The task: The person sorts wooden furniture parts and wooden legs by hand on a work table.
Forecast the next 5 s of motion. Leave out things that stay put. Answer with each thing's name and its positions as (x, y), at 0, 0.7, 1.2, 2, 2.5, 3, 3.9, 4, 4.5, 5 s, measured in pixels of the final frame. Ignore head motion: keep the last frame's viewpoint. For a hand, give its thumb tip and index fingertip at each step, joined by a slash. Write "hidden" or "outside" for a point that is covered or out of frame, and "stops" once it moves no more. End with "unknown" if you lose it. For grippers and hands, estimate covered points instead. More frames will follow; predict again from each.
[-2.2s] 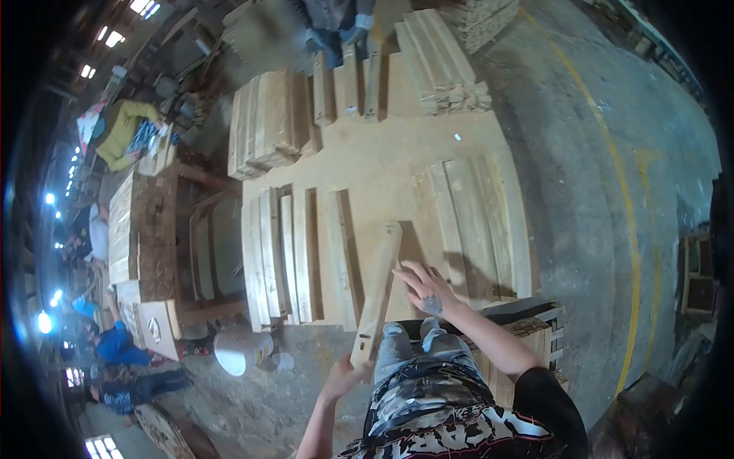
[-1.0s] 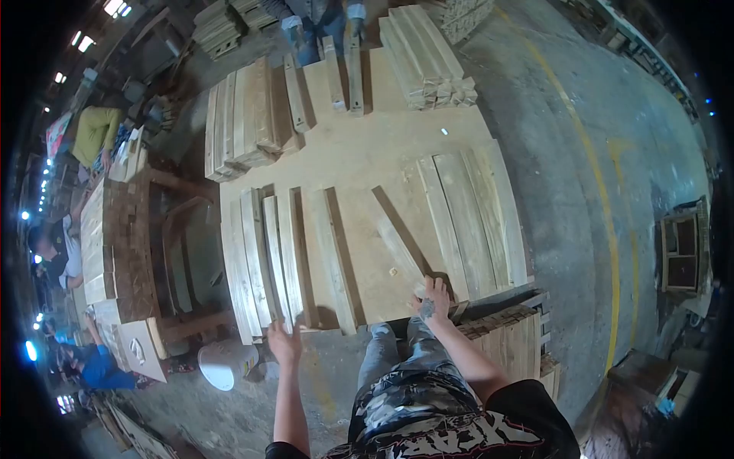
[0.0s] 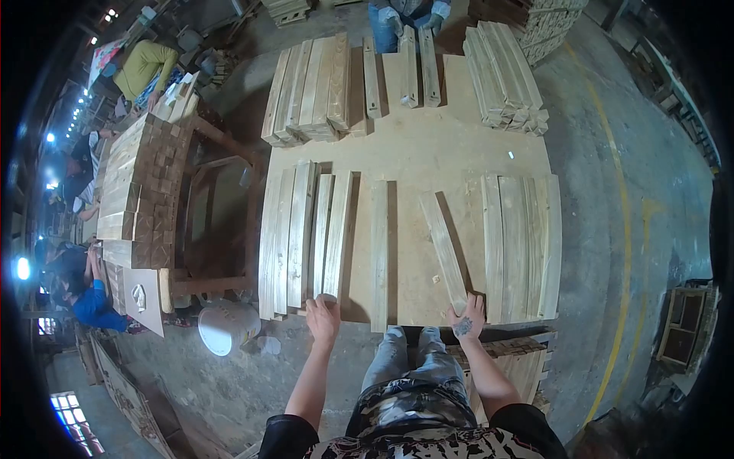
pale wooden leg: (380, 255) (380, 255) (380, 255) (380, 255) (380, 255) (380, 255) (379, 254) (378, 252) (377, 262) (383, 270)
pale wooden leg: (550, 247) (550, 247) (550, 247) (550, 247) (550, 247) (550, 247) (541, 249) (518, 251) (398, 254) (400, 268)
bunch of pale wooden legs: (291, 235) (291, 234) (299, 245) (318, 271) (301, 228) stops
left hand: (336, 305)/(324, 297) (301, 293)/(263, 279) (319, 300)/(282, 283) (327, 336)/(293, 311) (314, 285)/(282, 262) (323, 303)/(302, 286) (378, 329)/(365, 326) (390, 323)/(373, 319) (390, 333)/(374, 330) (368, 324)/(383, 332)
right hand: (452, 308)/(469, 295) (452, 308)/(468, 294) (450, 307)/(467, 294) (449, 307)/(465, 294) (452, 308)/(469, 294) (455, 310)/(472, 293) (540, 286)/(550, 281) (516, 295)/(525, 290) (402, 312)/(418, 298) (415, 325)/(399, 332)

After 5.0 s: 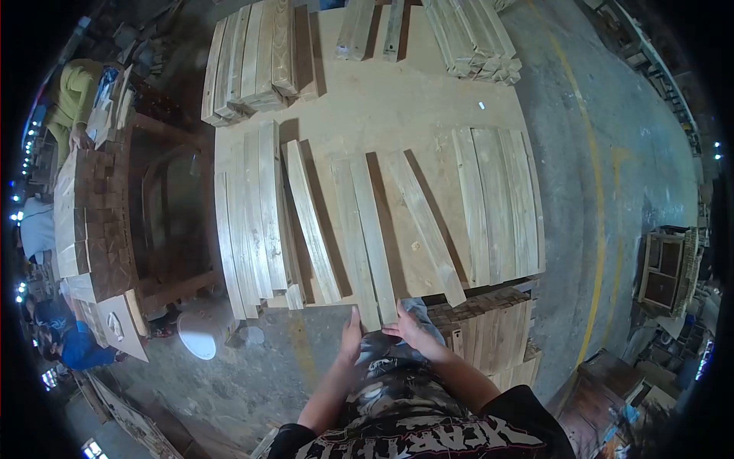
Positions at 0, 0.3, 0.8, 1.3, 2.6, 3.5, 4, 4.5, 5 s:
pale wooden leg: (357, 244) (349, 244) (357, 244) (351, 241) (207, 312) (74, 275) hidden hidden hidden
pale wooden leg: (374, 239) (381, 235) (374, 237) (374, 236) (212, 302) (68, 264) hidden hidden hidden
left hand: (350, 307)/(368, 311) (353, 312)/(364, 315) (360, 303)/(377, 306) (378, 313)/(372, 305) (189, 352)/(208, 324) (70, 277)/(72, 291) (116, 263)/(107, 253) (220, 280)/(215, 269) (349, 300)/(339, 294)
right hand: (400, 299)/(385, 308) (412, 303)/(397, 309) (406, 299)/(391, 305) (401, 312)/(408, 303) (351, 350)/(343, 294) (306, 344)/(335, 310) (325, 336)/(339, 322) (424, 323)/(432, 314) (489, 286)/(497, 275)

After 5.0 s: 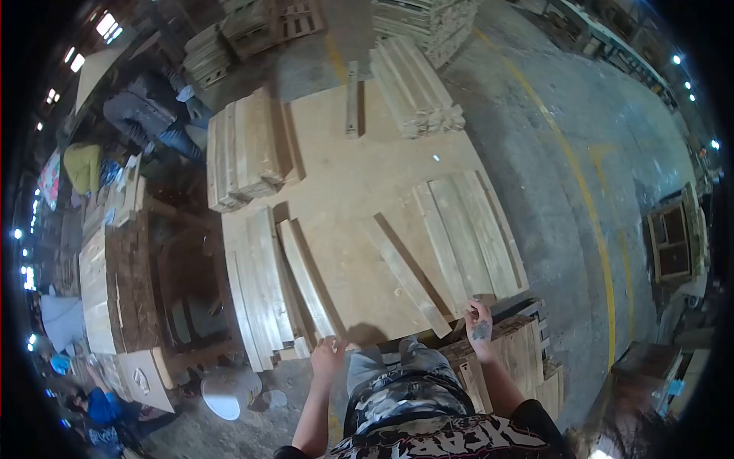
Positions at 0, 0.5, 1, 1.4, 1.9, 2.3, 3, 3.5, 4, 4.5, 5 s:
pale wooden leg: (407, 275) (407, 275) (407, 275) (407, 275) (407, 271) (386, 290) (427, 250) stops
bunch of pale wooden legs: (263, 287) (263, 287) (263, 287) (263, 287) (263, 287) (263, 287) (261, 282) (249, 284) (263, 298) (263, 309) (266, 306)
pale wooden leg: (459, 238) (458, 241) (468, 243) (458, 241) (475, 245) (438, 227) (399, 252) (402, 255) (406, 253) (408, 252) (399, 251)
left hand: (343, 341)/(335, 338) (353, 345)/(346, 341) (372, 350)/(364, 344) (380, 340)/(372, 336) (421, 290)/(397, 279) (387, 288)/(374, 271) (284, 312)/(247, 299) (261, 322)/(230, 297) (286, 339)/(249, 323) (277, 371)/(268, 369) (290, 365)/(280, 363)
right hand: (466, 312)/(471, 301) (477, 302)/(492, 298) (478, 303)/(498, 291) (469, 300)/(483, 288) (492, 297)/(496, 288) (444, 295)/(456, 284) (410, 314)/(414, 301) (416, 312)/(420, 299) stops

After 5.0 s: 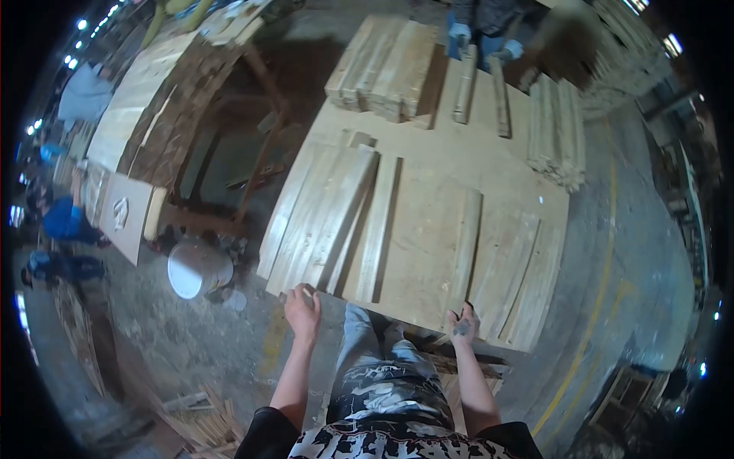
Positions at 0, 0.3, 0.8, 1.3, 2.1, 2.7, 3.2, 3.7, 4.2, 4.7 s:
bunch of pale wooden legs: (323, 220) (327, 217) (326, 219) (327, 211) (303, 189) (300, 204) stops
pale wooden leg: (464, 251) (465, 251) (464, 252) (464, 253) (465, 250) (465, 250) (465, 252) (465, 251) (463, 254) (442, 266)
pale wooden leg: hidden hidden hidden hidden (338, 199) (340, 196) (340, 197) (346, 199) (402, 239) (423, 261)
left hand: (314, 295)/(305, 288) (313, 294)/(302, 286) (326, 292)/(310, 279) (338, 254)/(306, 221) (314, 212)/(288, 178) (334, 272)/(325, 256) (333, 264)/(314, 247) (341, 258)/(330, 253) (386, 307)/(386, 300) (417, 331)/(403, 312)
right hand: (450, 314)/(464, 305) (451, 315)/(465, 305) (450, 314)/(466, 304) (451, 313)/(466, 304) (452, 313)/(468, 302) (452, 313)/(466, 303) (449, 311)/(464, 302) (451, 314)/(465, 306) (446, 317)/(464, 304) (429, 331)/(440, 323)

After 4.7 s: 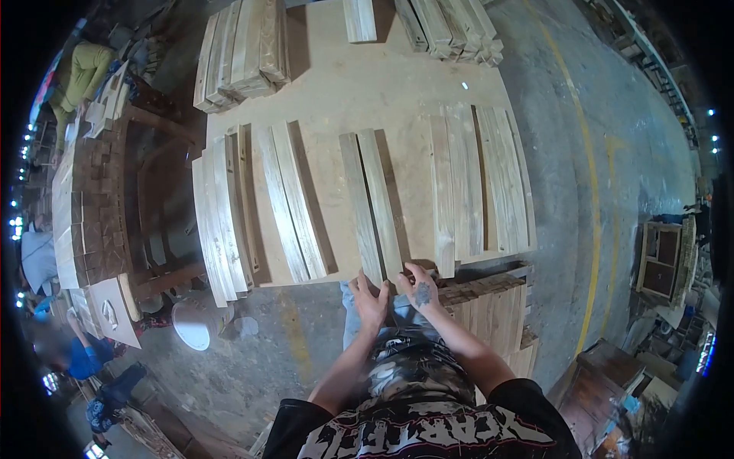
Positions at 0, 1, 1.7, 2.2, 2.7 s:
pale wooden leg: (381, 204) (377, 211) (383, 213) (378, 200) (372, 243)
pale wooden leg: (360, 209) (358, 215) (358, 218) (364, 203) (362, 238)
left hand: (385, 283)/(360, 270) (371, 285)/(374, 282) (364, 291)/(370, 288) (374, 288)/(373, 280) (362, 267)/(368, 253)
right hand: (399, 277)/(409, 263) (400, 284)/(402, 278) (397, 288)/(401, 282) (362, 255)/(393, 224) (377, 279)/(379, 234)

